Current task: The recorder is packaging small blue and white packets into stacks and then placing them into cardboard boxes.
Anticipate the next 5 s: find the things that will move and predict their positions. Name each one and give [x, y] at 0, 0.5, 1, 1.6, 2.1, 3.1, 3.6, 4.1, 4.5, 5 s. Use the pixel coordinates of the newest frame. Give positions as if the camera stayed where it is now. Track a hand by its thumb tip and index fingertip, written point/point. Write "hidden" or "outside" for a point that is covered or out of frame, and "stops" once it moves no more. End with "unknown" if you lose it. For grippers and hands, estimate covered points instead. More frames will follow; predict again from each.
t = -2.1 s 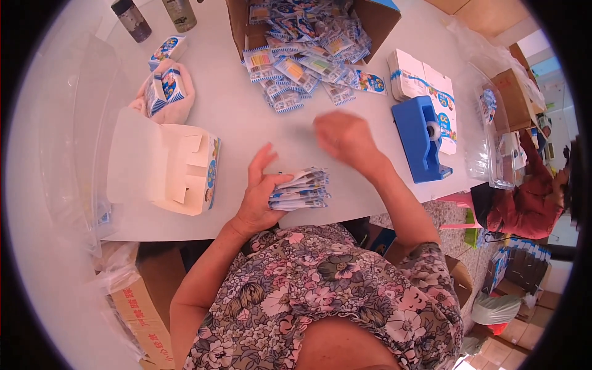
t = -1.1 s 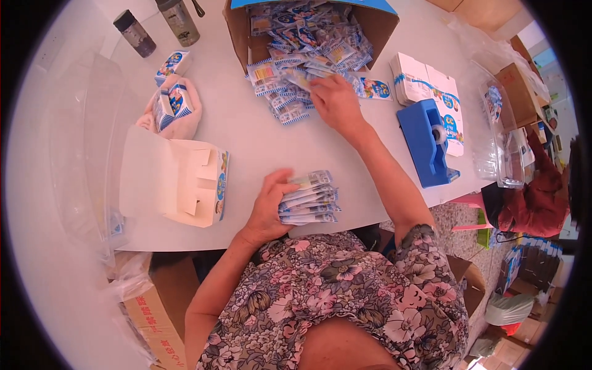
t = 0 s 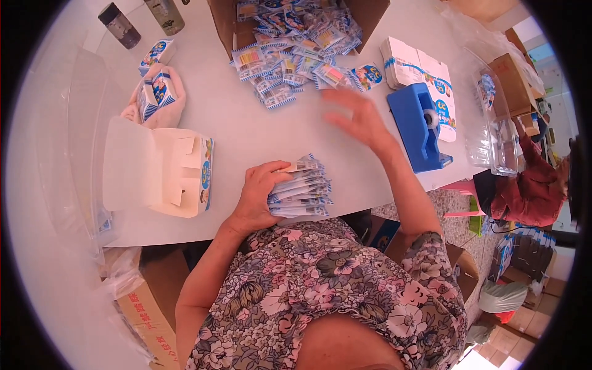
small white cardboard box with blue logo lid: [179, 172] [179, 172] [179, 172] [179, 172] [179, 172] [179, 168] [191, 161] [187, 164] [188, 169] [182, 170]
stack of blue and white packets: [300, 190] [300, 188] [300, 189] [302, 189] [300, 190] [294, 133] [174, 172] [177, 170] [183, 175] [177, 176]
left hand: [292, 208]/[290, 174] [296, 210]/[290, 172] [295, 210]/[290, 175] [296, 216]/[287, 178] [296, 209]/[282, 171] [209, 203]/[139, 198] [222, 191]/[159, 183] [219, 192]/[156, 183] [219, 195]/[158, 182] [209, 197]/[153, 189]
right hand: [329, 119]/[320, 108] [322, 127]/[313, 115] [346, 100]/[334, 80] [318, 84]/[320, 81] [299, 182]/[295, 160] [277, 169]/[281, 122] [194, 181]/[191, 158] [192, 180]/[198, 150] [191, 149]/[184, 137] [186, 158]/[182, 147]

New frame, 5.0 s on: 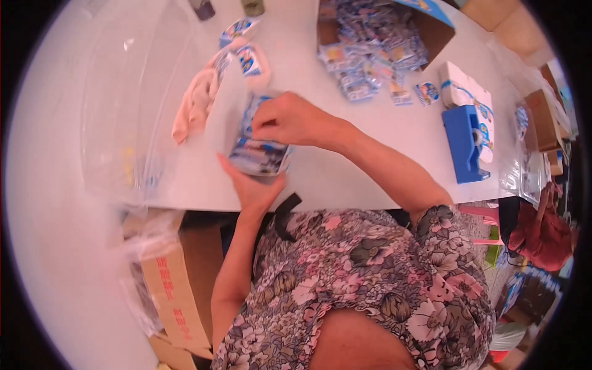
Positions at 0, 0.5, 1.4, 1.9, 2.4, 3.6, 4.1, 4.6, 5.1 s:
left hand: [280, 171]/[219, 151] [291, 202]/[281, 186] [348, 177]/[359, 169] [346, 185]/[358, 176] [348, 189]/[356, 176] [354, 193]/[366, 171] [353, 191]/[363, 167] [353, 192]/[363, 166] [356, 194]/[367, 163]
right hand: [272, 126]/[268, 115] [368, 137]/[358, 116] [376, 172]/[369, 158] [382, 165]/[378, 158] [389, 130]/[390, 123] [393, 153]/[393, 144] [381, 154]/[381, 148] [375, 157]/[375, 149] [394, 124]/[388, 115]

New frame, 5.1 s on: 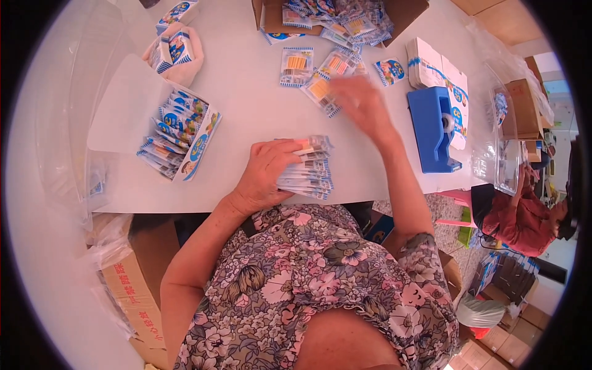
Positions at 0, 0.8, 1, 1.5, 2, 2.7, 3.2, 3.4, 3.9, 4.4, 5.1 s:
stack of blue and white packets: [305, 167] [307, 165] [306, 171] [304, 171] [305, 166] [304, 168] [306, 170] [306, 163] [307, 169] [291, 166] [321, 138]
packet with blue cartoon logo: [389, 71] [389, 71] [389, 71] [389, 71] [389, 71] [342, 114] [307, 146] [309, 136] [310, 143] hidden hidden
clear blue-edged packet of orange sticks: [296, 67] [296, 67] [296, 67] [294, 142] [307, 144] hidden hidden hidden hidden hidden hidden
clear blue-edged packet of orange sticks: [358, 68] [358, 68] [358, 68] [358, 68] [319, 96] [302, 138] hidden hidden hidden hidden hidden
left hand: [296, 185]/[303, 152] [299, 185]/[304, 148] [296, 185]/[301, 150] [297, 183]/[298, 143] [300, 188]/[298, 149] [300, 188]/[300, 149] [302, 193]/[297, 147] [299, 183]/[298, 137] [300, 190]/[296, 144] [299, 181]/[285, 130] [329, 172]/[297, 95]
right hand: [340, 104]/[331, 94] [330, 121]/[327, 112] [318, 132]/[301, 124] [306, 123]/[308, 118] [343, 107]/[342, 101] [317, 121]/[315, 118] [343, 36]/[349, 39] [349, 39]/[354, 40] [345, 43]/[344, 42] [303, 183]/[297, 149] [313, 170]/[320, 111]

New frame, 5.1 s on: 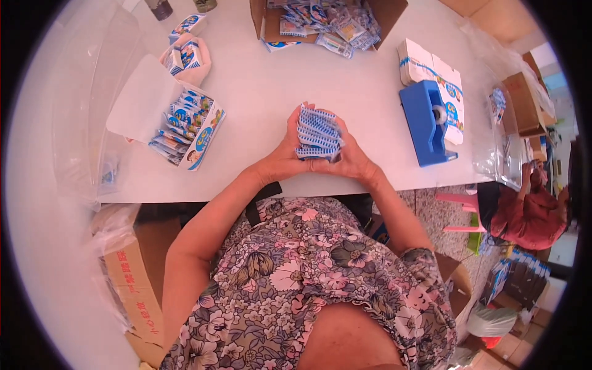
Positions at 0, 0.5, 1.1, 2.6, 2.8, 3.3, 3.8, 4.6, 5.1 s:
small white cardboard box with blue logo lid: [186, 126] [186, 126] [192, 130] [192, 134] [190, 136] [187, 135] [192, 141] [192, 142] [191, 148]
stack of blue and white packets: [318, 133] [315, 135] [181, 119] [194, 133] [187, 136] [180, 133] [192, 137] [193, 139] hidden
left hand: [326, 163]/[296, 95] [229, 176]/[151, 166] [224, 148]/[160, 138] [230, 168]/[207, 120] [230, 171]/[210, 122] [236, 162]/[217, 106] [233, 191]/[236, 135] [231, 206]/[240, 151] [240, 197]/[241, 143]
right hand: [311, 162]/[317, 109] [324, 153]/[325, 109] [195, 134]/[200, 95] [215, 105]/[211, 96] [199, 129]/[199, 100] [209, 126]/[204, 111] [162, 92]/[161, 115] [171, 110]/[172, 122] [172, 132]/[175, 139]

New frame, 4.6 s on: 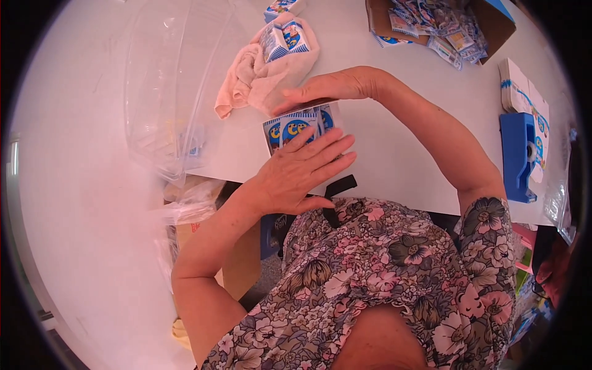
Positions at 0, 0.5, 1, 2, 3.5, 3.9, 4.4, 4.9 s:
small white cardboard box with blue logo lid: [303, 137] [302, 142] [312, 148] [351, 119] [351, 117] [347, 117] stops
stack of blue and white packets: [300, 130] hidden hidden [350, 117] [349, 116] [345, 116] [352, 116] [346, 112]
left hand: [329, 204]/[350, 152] [341, 197]/[350, 142] [315, 189]/[313, 158] [353, 179]/[357, 150] [361, 154]/[348, 123] [345, 168]/[342, 124] [364, 183]/[369, 129] [368, 177]/[379, 126]
right hand: [283, 100]/[276, 108] [283, 124]/[277, 126] [315, 165]/[285, 133] [372, 92]/[363, 82] [382, 92]/[379, 59] [362, 163]/[359, 127] [387, 141]/[394, 109] [382, 145]/[380, 122]

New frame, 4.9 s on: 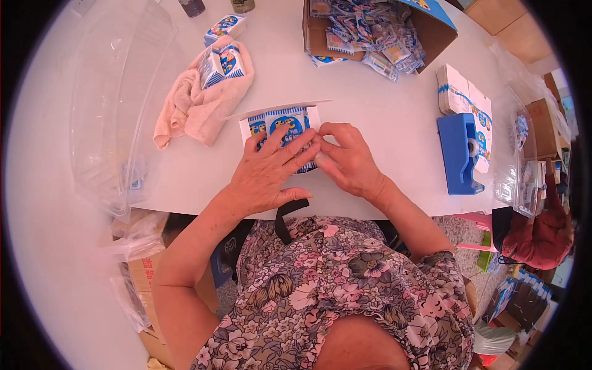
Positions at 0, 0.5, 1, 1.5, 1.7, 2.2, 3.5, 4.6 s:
small white cardboard box with blue logo lid: [281, 139] [285, 141] [286, 144] [299, 122] stops
left hand: [308, 195]/[314, 145] [310, 197]/[316, 147] [283, 200]/[285, 178] [282, 156]/[294, 123] [289, 160]/[294, 124] [283, 152]/[286, 130] [283, 146]/[285, 125] [277, 161]/[279, 141]
right hand: [318, 162]/[316, 141] [269, 86]/[254, 107] [278, 162]/[254, 130] [322, 155]/[304, 118] [324, 153]/[306, 115] [326, 148]/[310, 119] [319, 135]/[310, 103] [331, 148]/[325, 129]

